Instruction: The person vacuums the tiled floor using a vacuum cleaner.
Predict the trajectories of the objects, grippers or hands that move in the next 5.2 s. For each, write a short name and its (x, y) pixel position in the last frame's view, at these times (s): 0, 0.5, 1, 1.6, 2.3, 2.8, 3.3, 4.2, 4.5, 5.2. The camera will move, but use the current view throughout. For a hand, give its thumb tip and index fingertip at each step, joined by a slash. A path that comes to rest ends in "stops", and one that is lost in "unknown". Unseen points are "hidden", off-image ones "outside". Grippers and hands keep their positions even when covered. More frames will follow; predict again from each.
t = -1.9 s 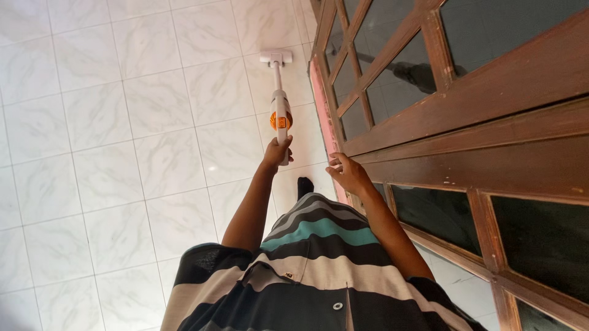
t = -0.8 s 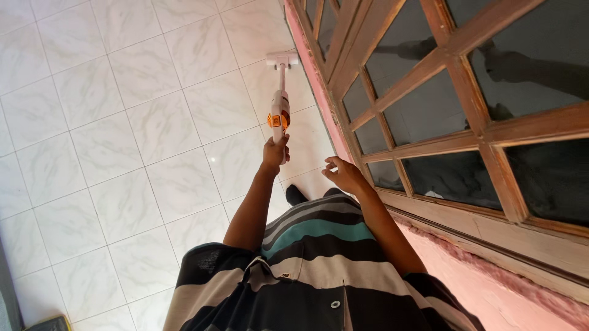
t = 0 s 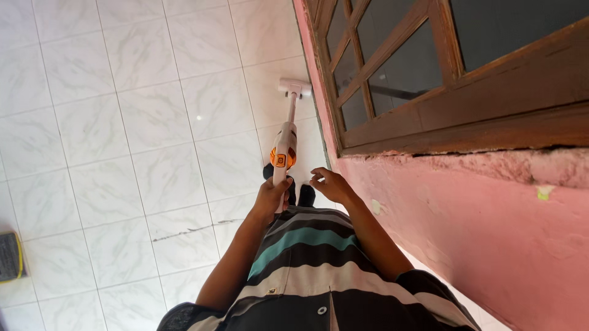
white and orange stick vacuum cleaner: (286, 141) (286, 164) (256, 240) (273, 175) (245, 173) (226, 242) (205, 138) (166, 147) (157, 133) (146, 125)
left hand: (290, 178)/(289, 182) (296, 194)/(291, 201) (255, 270)/(253, 270) (275, 208)/(273, 215) (251, 208)/(249, 217) (241, 281)/(242, 287) (222, 170)/(223, 179) (195, 174)/(201, 184) (164, 157)/(198, 154) (106, 188)/(134, 195)
right hand: (312, 182)/(314, 173) (316, 214)/(319, 203) (290, 252)/(292, 238) (303, 214)/(305, 202) (285, 205)/(287, 194) (241, 241)/(244, 218) (269, 168)/(272, 161) (221, 157)/(221, 153) (206, 143)/(206, 148) (167, 147)/(170, 123)

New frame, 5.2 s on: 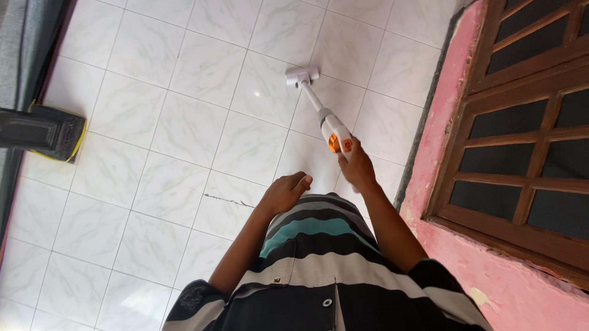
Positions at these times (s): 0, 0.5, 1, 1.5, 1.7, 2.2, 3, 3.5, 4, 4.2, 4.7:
white and orange stick vacuum cleaner: (331, 125) (334, 142) (355, 225) (299, 121) (280, 95) (290, 165) (235, 120) (202, 80) (182, 72) (170, 38) (174, 28)
left hand: (309, 175)/(307, 185) (311, 202)/(305, 206) (365, 228)/(351, 206) (288, 197)/(279, 187) (254, 184)/(246, 176) (287, 192)/(277, 179) (236, 170)/(232, 164) (186, 139)/(186, 134) (181, 117)/(180, 112) (168, 113)/(167, 112) (164, 61)/(162, 63)
right hand: (339, 153)/(353, 134) (340, 169)/(351, 158) (366, 261)/(373, 240) (308, 143)/(322, 129) (289, 117)/(301, 105) (304, 195)/(317, 177) (250, 138)/(263, 121) (215, 104)/(232, 93) (199, 97)/(213, 84) (188, 62)/(201, 52) (192, 49)/(207, 37)

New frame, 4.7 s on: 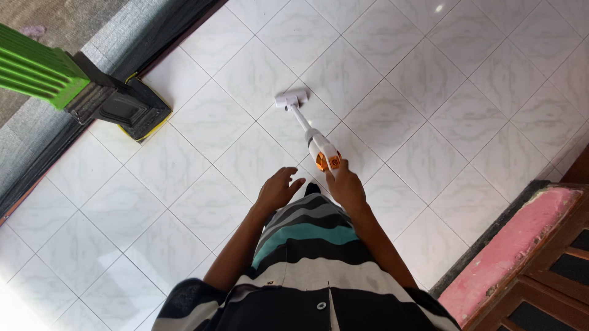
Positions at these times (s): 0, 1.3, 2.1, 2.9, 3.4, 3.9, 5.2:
white and orange stick vacuum cleaner: (319, 145) (243, 67) (214, 70) (190, 58) (156, 66) (174, 73) (193, 61)
left hand: (304, 181)/(296, 172) (204, 106)/(199, 102) (194, 113)/(188, 111) (185, 117)/(178, 116) (183, 116)/(175, 115) (184, 121)/(177, 120) (188, 107)/(190, 108)
right hand: (327, 172)/(342, 164) (258, 89)/(273, 80) (235, 89)/(246, 77) (214, 75)/(225, 66) (178, 80)/(186, 67) (200, 87)/(208, 73) (196, 82)/(212, 75)

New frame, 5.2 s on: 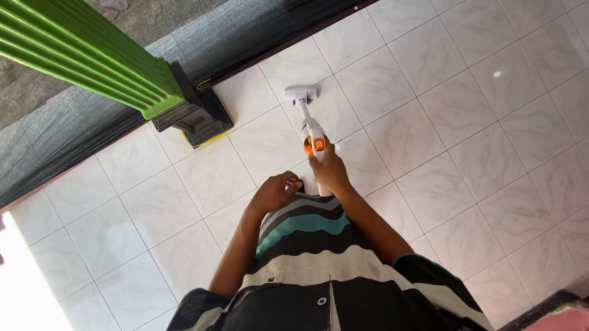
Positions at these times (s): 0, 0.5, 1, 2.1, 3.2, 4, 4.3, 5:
white and orange stick vacuum cleaner: (312, 133) (293, 124) (311, 84) (325, 60) (366, 92) (306, 157) (277, 191) (382, 163)
left hand: (299, 182)/(295, 177) (296, 169)/(296, 171) (304, 129)/(302, 122) (309, 95)/(304, 93) (344, 116)/(338, 115) (280, 183)/(277, 182) (251, 216)/(258, 210) (357, 186)/(352, 182)
right hand: (310, 157)/(323, 149) (283, 139)/(284, 141) (354, 94)/(348, 104) (345, 113)/(351, 117) (364, 162)/(367, 162) (298, 172)/(321, 161) (278, 193)/(285, 177) (367, 240)/(386, 239)

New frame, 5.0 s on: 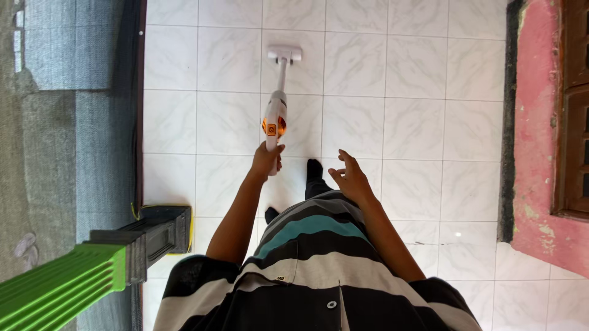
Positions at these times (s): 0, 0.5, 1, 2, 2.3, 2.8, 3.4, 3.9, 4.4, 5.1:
white and orange stick vacuum cleaner: (276, 111) (292, 108) (292, 222) (350, 88) (358, 89) (361, 200) (395, 188) (413, 84) (425, 104) (443, 215)
left hand: (284, 146)/(279, 147) (305, 144)/(298, 149) (304, 267)/(299, 256) (355, 123)/(347, 127) (365, 122)/(356, 127) (372, 236)/(364, 236) (402, 222)/(391, 221) (418, 120)/(407, 123) (432, 138)/(422, 143) (469, 257)/(454, 249)
right hand: (329, 170)/(341, 151) (337, 159)/(342, 139) (290, 231)/(284, 213) (414, 152)/(421, 135) (416, 160)/(420, 145) (358, 213)/(359, 189) (408, 194)/(409, 176) (486, 152)/(486, 142) (472, 164)/(470, 151) (440, 219)/(438, 190)

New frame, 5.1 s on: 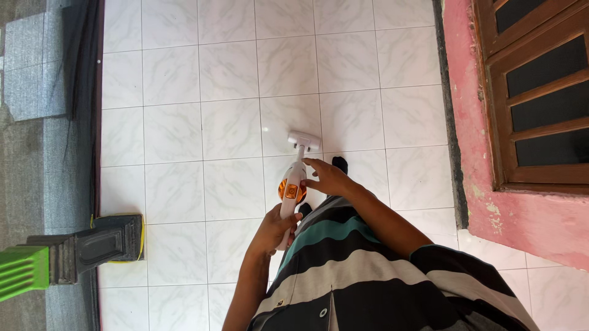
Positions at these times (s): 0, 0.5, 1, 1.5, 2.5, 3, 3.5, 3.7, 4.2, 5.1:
white and orange stick vacuum cleaner: (294, 178) (329, 91) (347, 62) (365, 157) (412, 92) (425, 71) (454, 167) (468, 194) (489, 125) (493, 109)
left hand: (301, 213)/(298, 209) (336, 122)/(331, 125) (356, 92)/(350, 98) (373, 188)/(366, 193) (420, 124)/(411, 127) (433, 104)/(425, 109) (475, 200)/(464, 208) (507, 227)/(491, 229) (502, 161)/(491, 161) (505, 148)/(495, 153)
right hand: (301, 185)/(303, 159) (374, 134)/(379, 118) (410, 131)/(412, 120) (371, 174)/(368, 146) (485, 152)/(483, 142) (510, 136)/(507, 127) (449, 181)/(444, 152) (450, 201)/(445, 184) (492, 155)/(491, 136) (523, 146)/(519, 132)

